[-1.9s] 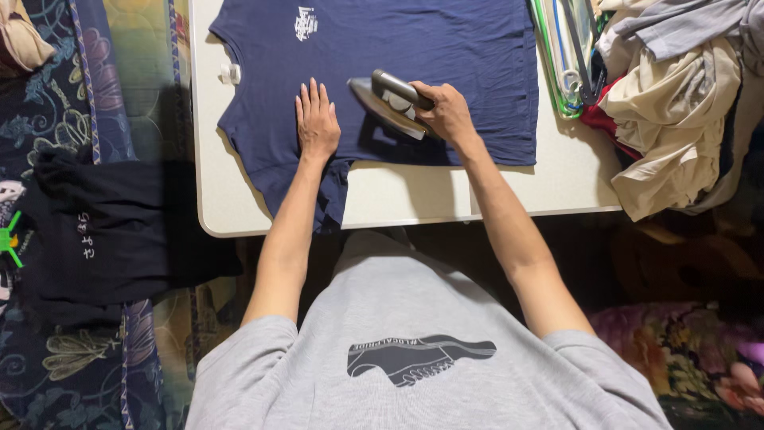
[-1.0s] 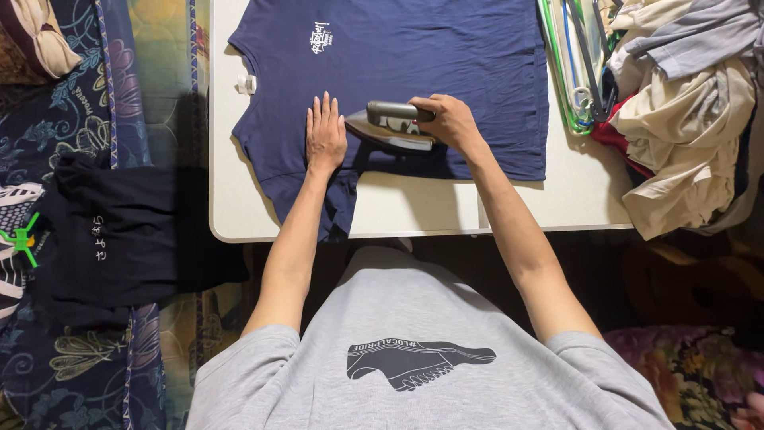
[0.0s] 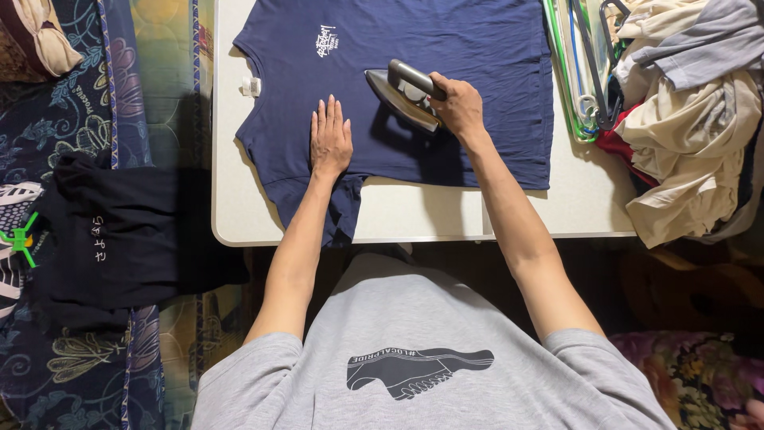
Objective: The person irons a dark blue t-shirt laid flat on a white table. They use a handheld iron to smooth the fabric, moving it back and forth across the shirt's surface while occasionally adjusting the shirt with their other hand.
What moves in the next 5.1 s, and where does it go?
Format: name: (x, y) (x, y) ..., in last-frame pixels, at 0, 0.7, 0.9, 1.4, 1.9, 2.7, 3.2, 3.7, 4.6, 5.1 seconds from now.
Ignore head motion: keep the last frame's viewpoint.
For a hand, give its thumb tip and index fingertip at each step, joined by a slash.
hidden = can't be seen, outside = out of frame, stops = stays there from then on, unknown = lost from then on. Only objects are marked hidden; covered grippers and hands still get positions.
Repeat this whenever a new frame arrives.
metal iron with dark handle: (407, 96) (405, 104) (397, 106) (430, 84) (423, 91) (425, 73) (449, 72) (463, 78) (489, 92) (510, 71)
left hand: (348, 123)/(336, 102) (347, 124)/(335, 101) (360, 120)/(350, 97) (370, 120)/(352, 97) (365, 117)/(350, 96) (361, 122)/(347, 97) (391, 120)/(380, 94) (424, 114)/(413, 85) (429, 114)/(424, 89) (439, 116)/(421, 87)
right hand: (429, 98)/(429, 79) (417, 113)/(429, 77) (413, 127)/(415, 92) (436, 111)/(453, 75) (432, 119)/(442, 88) (431, 99)/(443, 70) (451, 99)/(468, 68) (457, 120)/(484, 77) (480, 140)/(501, 96) (499, 112)/(528, 70)

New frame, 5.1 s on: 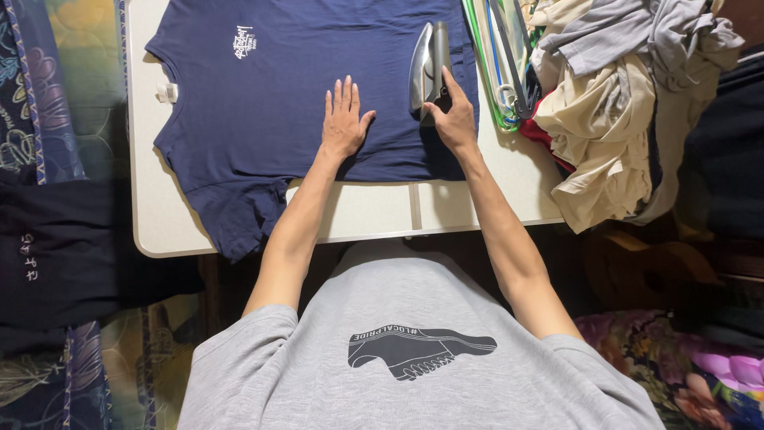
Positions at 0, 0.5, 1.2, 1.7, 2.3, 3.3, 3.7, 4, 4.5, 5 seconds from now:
metal iron with dark handle: (430, 68) (428, 80) (423, 83) (442, 62) (453, 66) (433, 63) (454, 48) (457, 53) (445, 72) (464, 75)
left hand: (372, 113)/(353, 86) (390, 122)/(383, 94) (391, 122)/(383, 93) (393, 123)/(385, 94) (380, 96)/(368, 66) stops
right hand: (424, 107)/(446, 67) (423, 120)/(444, 81) (420, 124)/(439, 87) (439, 99)/(459, 63) (456, 70)/(477, 32) (440, 66)/(458, 28) (461, 52)/(483, 18) (456, 58)/(480, 26) (450, 74)/(472, 41) (467, 78)/(493, 48)

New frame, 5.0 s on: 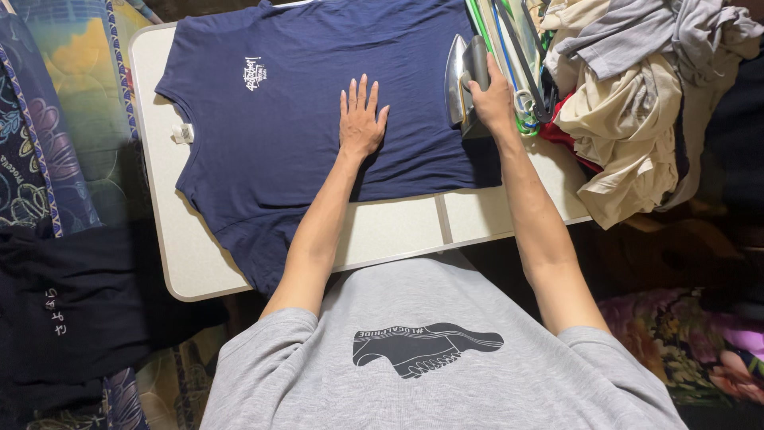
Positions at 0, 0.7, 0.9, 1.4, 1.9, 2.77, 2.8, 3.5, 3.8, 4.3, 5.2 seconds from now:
metal iron with dark handle: (467, 80) (470, 66) (476, 60) (495, 60) (497, 82) (456, 110) (459, 113) (444, 111) (427, 118) (475, 107) (428, 112)
left hand: (386, 109)/(374, 83) (472, 77)/(465, 59) (492, 66)/(487, 48) (499, 94)/(497, 70) (480, 109)/(476, 95) (429, 139)/(417, 120) (429, 139)/(417, 121) (392, 123)/(377, 107) (398, 127)/(379, 108) (409, 131)/(377, 107) (396, 128)/(380, 109)
right hand: (470, 82)/(492, 51) (473, 87)/(495, 52) (480, 83)/(501, 51) (493, 104)/(509, 77) (496, 112)/(510, 86) (467, 110)/(471, 79) (469, 111)/(473, 81) (448, 104)/(459, 75) (429, 110)/(437, 82) (481, 104)/(491, 79) (430, 102)/(441, 72)

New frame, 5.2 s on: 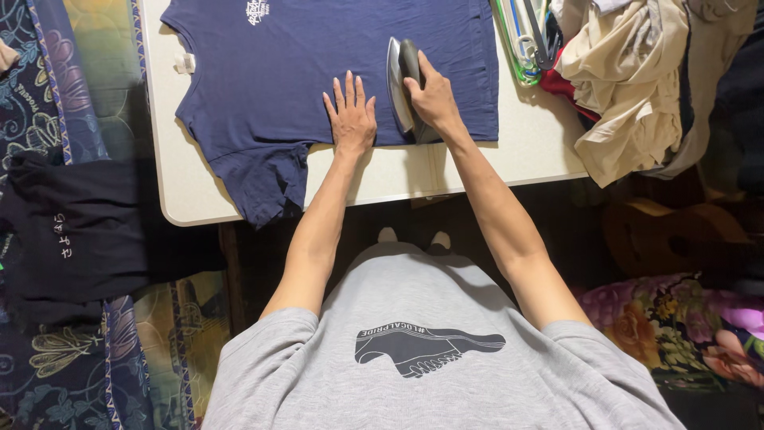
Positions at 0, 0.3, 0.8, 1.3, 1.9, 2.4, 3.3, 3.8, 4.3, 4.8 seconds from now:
metal iron with dark handle: (405, 86) (435, 79) (464, 77) (465, 82) (425, 82) (458, 58) (409, 52) (451, 50) (493, 47) (472, 48)
left hand: (372, 101)/(356, 79) (377, 103)/(355, 79) (378, 102)/(354, 77) (406, 94)/(392, 68) (395, 92)/(383, 70) (385, 80)/(369, 59) (341, 95)/(330, 68) (377, 86)/(361, 60) (377, 84)/(363, 58) (412, 87)/(394, 58)
right hand: (407, 76)/(421, 42) (435, 72)/(452, 42) (467, 74)/(488, 45) (466, 99)/(487, 58) (442, 93)/(441, 52) (463, 74)/(477, 34) (420, 67)/(425, 24) (461, 62)/(475, 21) (501, 57)/(519, 15) (481, 61)/(497, 19)

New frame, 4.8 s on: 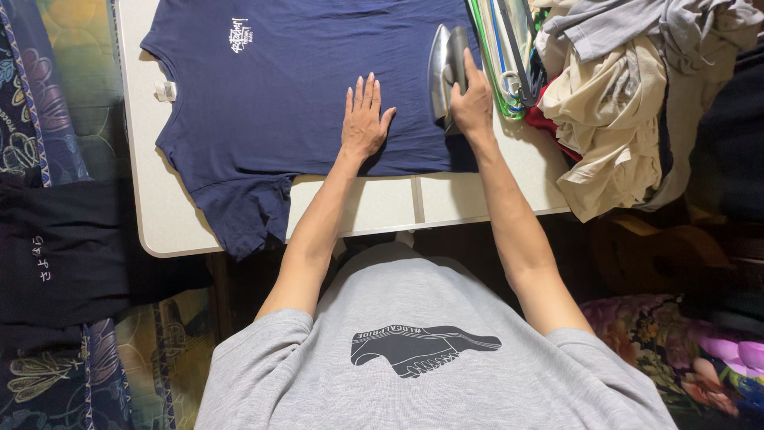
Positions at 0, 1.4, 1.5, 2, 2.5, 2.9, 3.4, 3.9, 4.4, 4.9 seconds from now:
metal iron with dark handle: (448, 73) (433, 65) (437, 65) (443, 59) (439, 67) (451, 61) (449, 63) (410, 87) (443, 90) (458, 88)
right hand: (457, 85)/(470, 46) (444, 78)/(453, 42) (446, 78)/(456, 41) (451, 68)/(462, 30) (455, 79)/(455, 43) (463, 72)/(467, 36) (464, 75)/(466, 38) (420, 101)/(424, 73) (450, 102)/(453, 75) (465, 99)/(469, 73)

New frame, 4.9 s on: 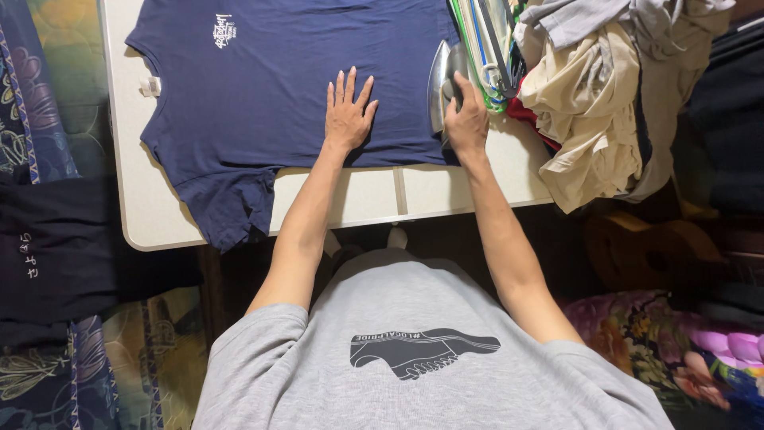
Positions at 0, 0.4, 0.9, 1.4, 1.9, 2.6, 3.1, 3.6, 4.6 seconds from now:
metal iron with dark handle: (448, 87) (455, 82) (418, 72) (440, 71) (440, 78) (442, 73) (435, 89) (441, 89) (434, 83)
left hand: (375, 105)/(371, 78) (369, 108)/(368, 102) (366, 121)/(360, 101) (380, 133)/(364, 99) (383, 142)/(367, 112) (407, 143)/(398, 113) (422, 142)/(406, 95) (404, 119)/(389, 88) (360, 115)/(337, 85)
right hand: (454, 99)/(458, 72) (458, 92)/(467, 64) (426, 83)/(428, 61) (440, 80)/(463, 49) (440, 87)/(460, 53) (447, 86)/(465, 53) (442, 101)/(457, 68) (445, 100)/(463, 69) (440, 91)/(459, 61)

